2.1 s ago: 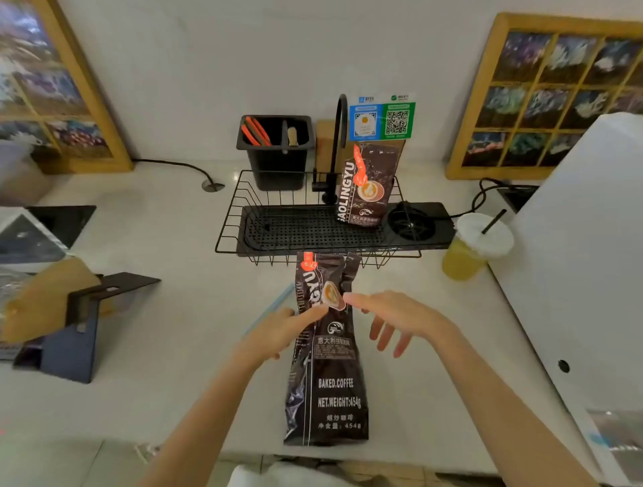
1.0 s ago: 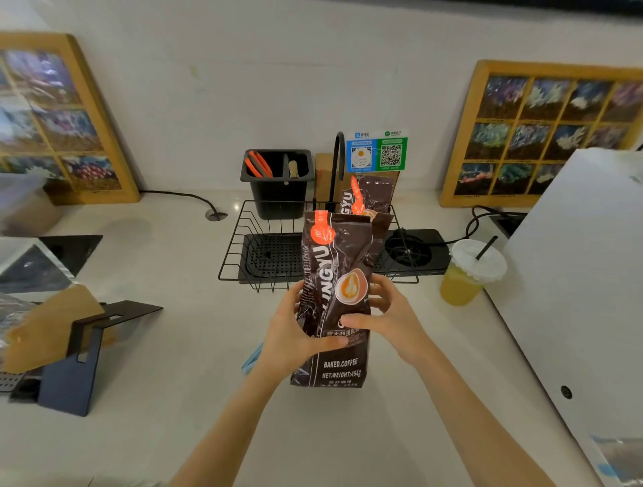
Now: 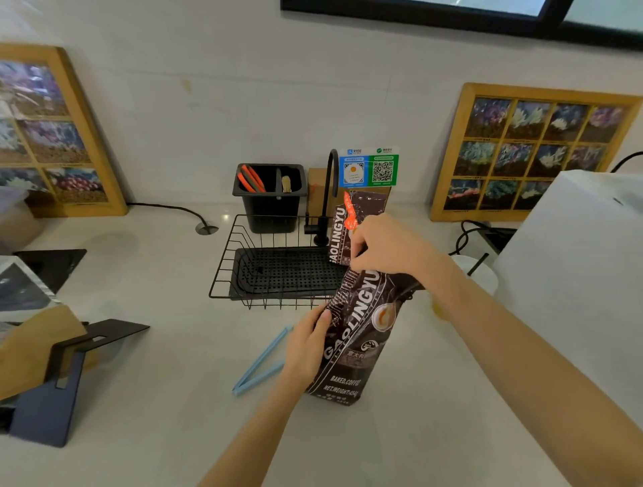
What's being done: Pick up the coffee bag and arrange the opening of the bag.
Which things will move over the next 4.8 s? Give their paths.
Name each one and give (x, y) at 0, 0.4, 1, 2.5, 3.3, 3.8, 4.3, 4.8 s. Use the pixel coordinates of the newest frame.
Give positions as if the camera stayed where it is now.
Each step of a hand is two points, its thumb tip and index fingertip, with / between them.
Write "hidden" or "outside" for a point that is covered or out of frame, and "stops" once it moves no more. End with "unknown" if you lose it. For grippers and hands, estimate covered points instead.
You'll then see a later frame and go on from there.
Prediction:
dark brown coffee bag: (358, 329) (371, 332) (367, 329) (368, 321) (353, 328) (322, 321) (317, 322) (315, 326)
left hand: (331, 310)/(337, 307) (334, 310)/(341, 327) (326, 304)/(329, 330) (369, 332)/(346, 326) (332, 310)/(331, 325) (290, 304)/(298, 321) (289, 295)/(279, 286) (351, 283)/(336, 282)
right hand: (351, 263)/(352, 265) (362, 278)/(358, 274) (364, 266)/(359, 264) (354, 239)/(381, 252) (303, 255)/(343, 259) (373, 245)/(391, 221) (332, 331)/(334, 311) (331, 333)/(331, 312)

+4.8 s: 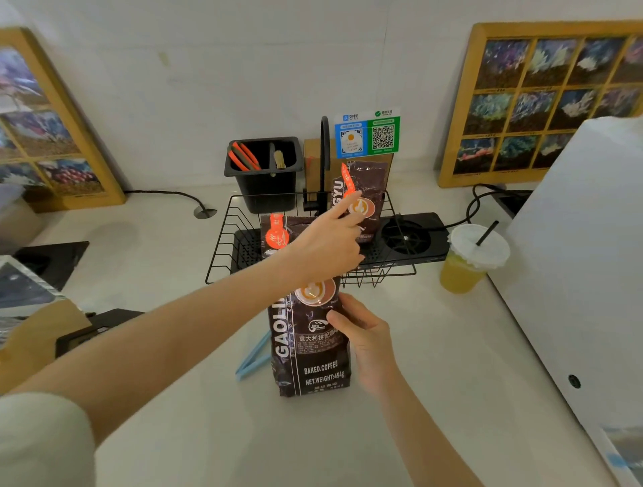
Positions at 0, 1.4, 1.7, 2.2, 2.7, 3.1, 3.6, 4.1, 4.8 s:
dark brown coffee bag: (309, 309) (313, 311) (314, 305) (317, 307) (313, 308) (315, 307) (310, 311) (310, 328) (310, 329)
left hand: (346, 262)/(331, 262) (378, 251)/(355, 251) (300, 256)/(283, 245) (290, 265)/(298, 275) (272, 258)/(281, 281) (280, 258)/(287, 262) (296, 264)/(292, 237) (291, 273)/(289, 267) (291, 272)/(296, 270)
right hand: (326, 315)/(326, 293) (327, 291)/(326, 275) (332, 282)/(346, 265) (333, 277)/(328, 266) (332, 261)/(325, 263) (333, 263)/(351, 242) (328, 267)/(326, 247) (329, 273)/(324, 263) (324, 273)/(318, 269)

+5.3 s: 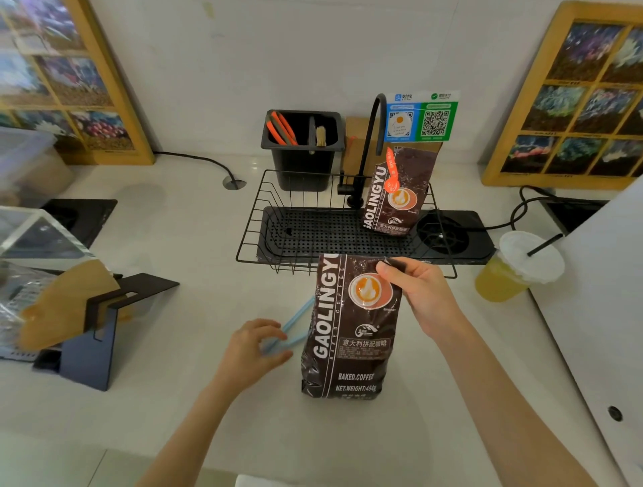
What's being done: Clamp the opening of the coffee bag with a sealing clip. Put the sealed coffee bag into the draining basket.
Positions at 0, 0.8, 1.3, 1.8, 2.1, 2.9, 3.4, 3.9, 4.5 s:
dark brown coffee bag: (352, 326) (353, 331) (356, 334) (354, 336) (354, 338) (352, 343) (353, 346) (348, 341) (341, 214)
light blue sealing clip: (289, 331) (305, 272) (365, 288) (370, 282) (371, 280) (381, 281) (385, 281) (368, 278) (358, 115)
left hand: (292, 354)/(288, 341) (288, 293)/(288, 285) (337, 276)/(341, 256) (344, 276)/(343, 273) (344, 274)/(342, 267) (376, 287)/(376, 265) (379, 285)/(373, 276) (339, 337)/(332, 305) (325, 211)/(323, 182)
right hand: (375, 265)/(369, 262) (382, 269)/(378, 272) (383, 274)/(376, 275) (392, 267)/(384, 274) (390, 265)/(374, 263) (393, 289)/(394, 275) (398, 287)/(398, 280) (389, 295)/(392, 271) (367, 209)/(372, 180)

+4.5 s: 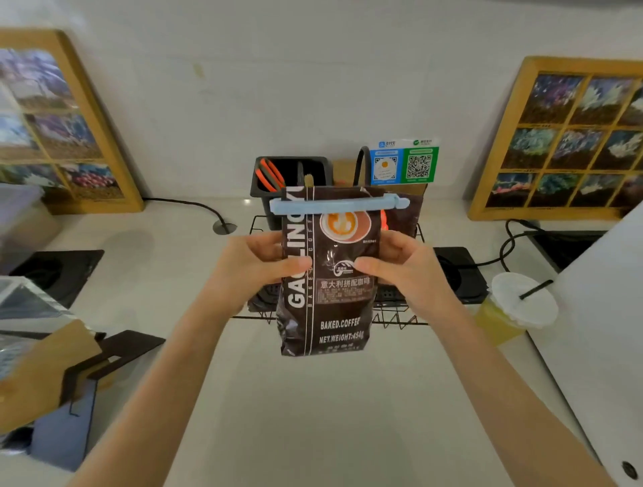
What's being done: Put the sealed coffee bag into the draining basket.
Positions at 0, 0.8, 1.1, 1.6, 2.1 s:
dark brown coffee bag: (330, 273) (298, 217) stops
light blue sealing clip: (339, 205) (304, 180) stops
left hand: (313, 273)/(310, 242) (284, 212)/(285, 199) (285, 210)/(286, 199) (293, 238)/(277, 195) (295, 223)/(271, 190)
right hand: (355, 266)/(359, 238) (310, 213)/(315, 189) (308, 216)/(318, 196) (306, 239)/(320, 195) (311, 224)/(333, 203)

